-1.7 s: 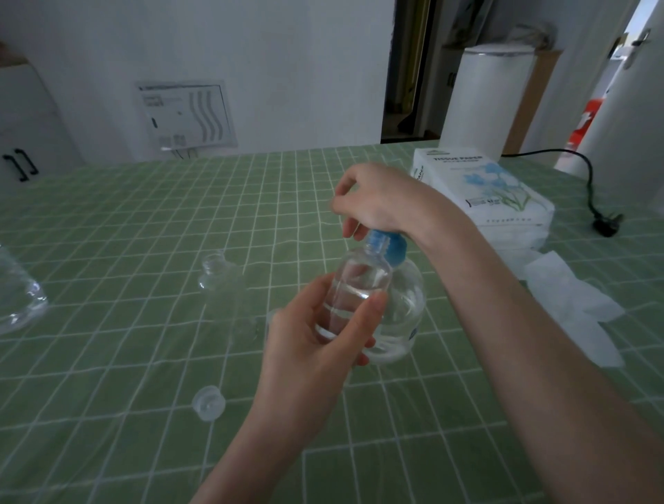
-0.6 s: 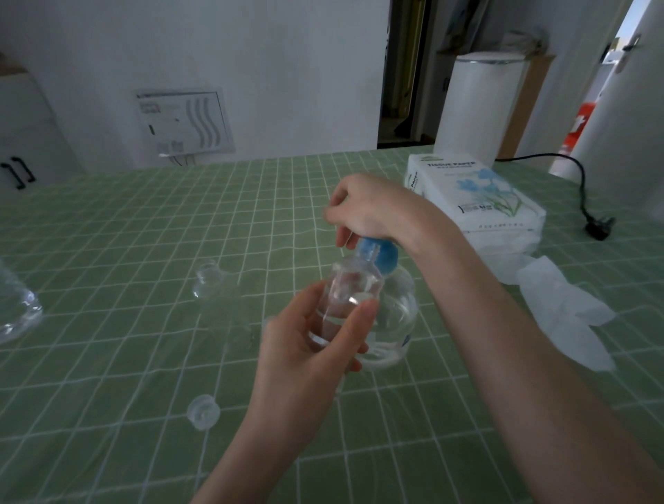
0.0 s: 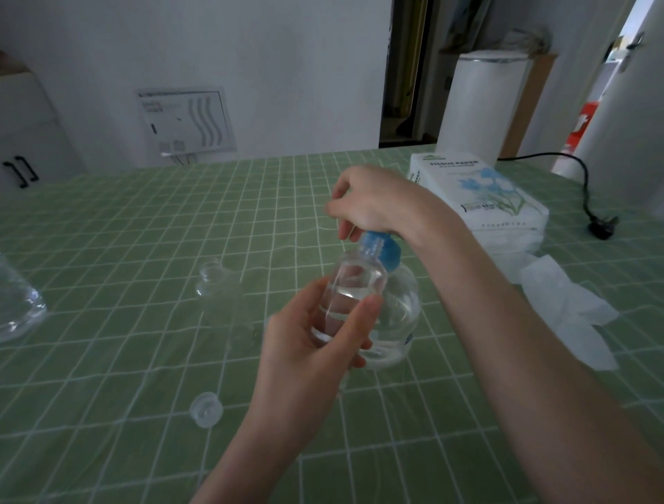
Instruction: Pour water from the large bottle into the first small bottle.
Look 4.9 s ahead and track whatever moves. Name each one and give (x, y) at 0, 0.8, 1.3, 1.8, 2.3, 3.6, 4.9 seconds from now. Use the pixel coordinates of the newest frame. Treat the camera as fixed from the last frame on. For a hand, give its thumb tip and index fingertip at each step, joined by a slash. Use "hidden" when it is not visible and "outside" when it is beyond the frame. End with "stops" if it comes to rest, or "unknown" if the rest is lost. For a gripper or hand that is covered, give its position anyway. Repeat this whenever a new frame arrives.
left hand: (387, 296)/(380, 295) (384, 303)/(380, 297) (380, 302)/(379, 295) (380, 305)/(380, 294) (383, 303)/(380, 297) (383, 307)/(379, 297) (378, 298)/(375, 277)

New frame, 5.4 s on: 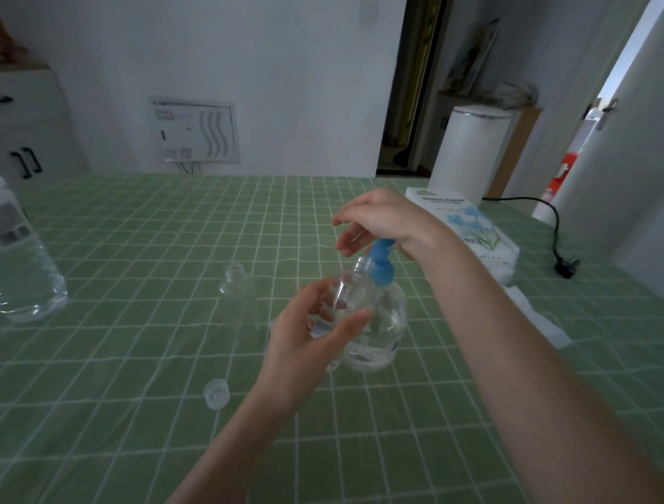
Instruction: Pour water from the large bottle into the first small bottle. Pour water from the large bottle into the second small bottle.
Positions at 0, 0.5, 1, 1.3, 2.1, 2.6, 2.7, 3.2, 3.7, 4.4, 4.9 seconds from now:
small clear plastic bottle: (343, 310) (265, 304) (150, 312) stops
small clear plastic bottle: (242, 306) (242, 306) (242, 306) (242, 306) (242, 306) (241, 300) (241, 300) (337, 316) (355, 313) (353, 309) (351, 318)
left hand: (372, 314)/(359, 290) (286, 305)/(283, 281) (170, 309)/(159, 293) (171, 313)/(159, 293) (222, 337)/(199, 323) (257, 298)/(236, 292) (260, 297)/(240, 289) (357, 321)/(349, 311) (378, 307)/(374, 299) (371, 308)/(379, 304) (368, 313)/(374, 311)
right hand: (336, 219)/(329, 224) (357, 222)/(335, 222) (366, 244)/(341, 235) (364, 243)/(339, 236) (363, 241)/(340, 236) (364, 241)/(340, 237) (363, 240)/(339, 238) (362, 238)/(340, 240) (359, 238)/(339, 238) (343, 227)/(334, 244) (343, 237)/(341, 244)

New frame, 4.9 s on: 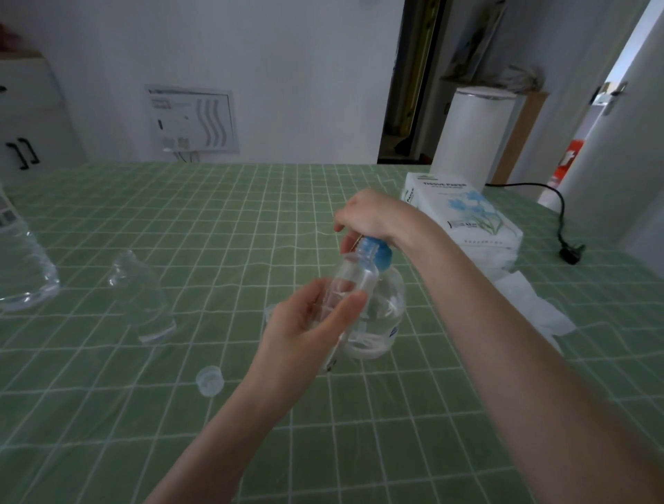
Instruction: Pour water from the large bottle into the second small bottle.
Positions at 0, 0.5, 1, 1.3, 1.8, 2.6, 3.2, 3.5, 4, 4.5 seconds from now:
right hand: (340, 220)/(338, 229) (338, 221)/(339, 228) (334, 210)/(335, 218) (334, 222)/(337, 228) (333, 218)/(337, 224) (334, 224)/(337, 229) (334, 221)/(337, 228) (334, 206)/(339, 214) (335, 216)/(338, 224) (337, 222)/(339, 227)

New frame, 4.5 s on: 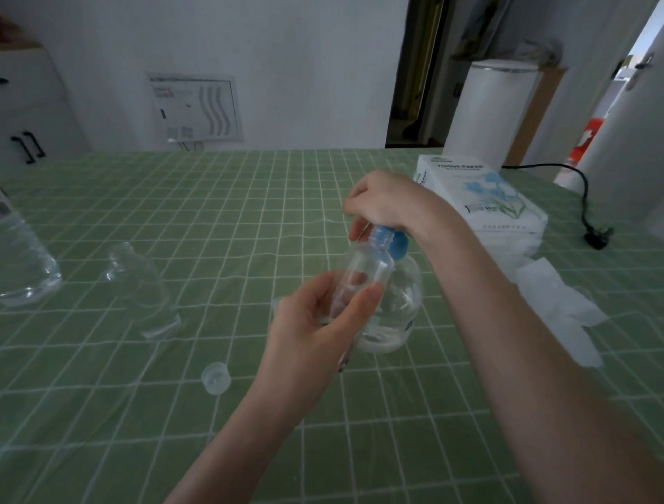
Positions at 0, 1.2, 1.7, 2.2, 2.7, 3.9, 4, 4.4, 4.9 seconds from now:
left hand: (382, 291)/(387, 301) (386, 284)/(396, 298) (388, 283)/(404, 293) (392, 282)/(395, 290) (386, 285)/(392, 291) (382, 283)/(391, 290) (380, 285)/(388, 294) (381, 285)/(388, 285) (386, 282)/(385, 292)
right hand: (347, 207)/(348, 214) (341, 200)/(344, 207) (337, 184)/(343, 193) (339, 198)/(345, 204) (344, 203)/(347, 210) (343, 195)/(346, 203) (344, 196)/(347, 204) (343, 193)/(350, 201) (341, 206)/(346, 213)

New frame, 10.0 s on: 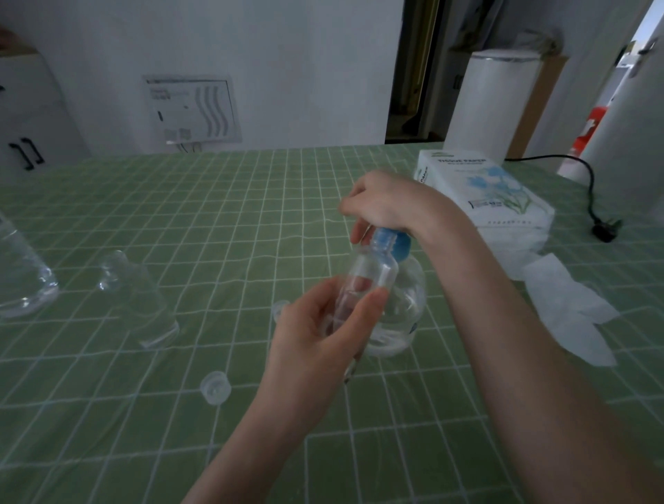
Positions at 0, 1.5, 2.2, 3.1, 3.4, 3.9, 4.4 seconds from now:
right hand: (339, 204)/(345, 213) (337, 194)/(345, 206) (338, 192)/(345, 204) (341, 187)/(345, 198) (342, 197)/(345, 203) (343, 188)/(344, 200) (340, 194)/(344, 206)

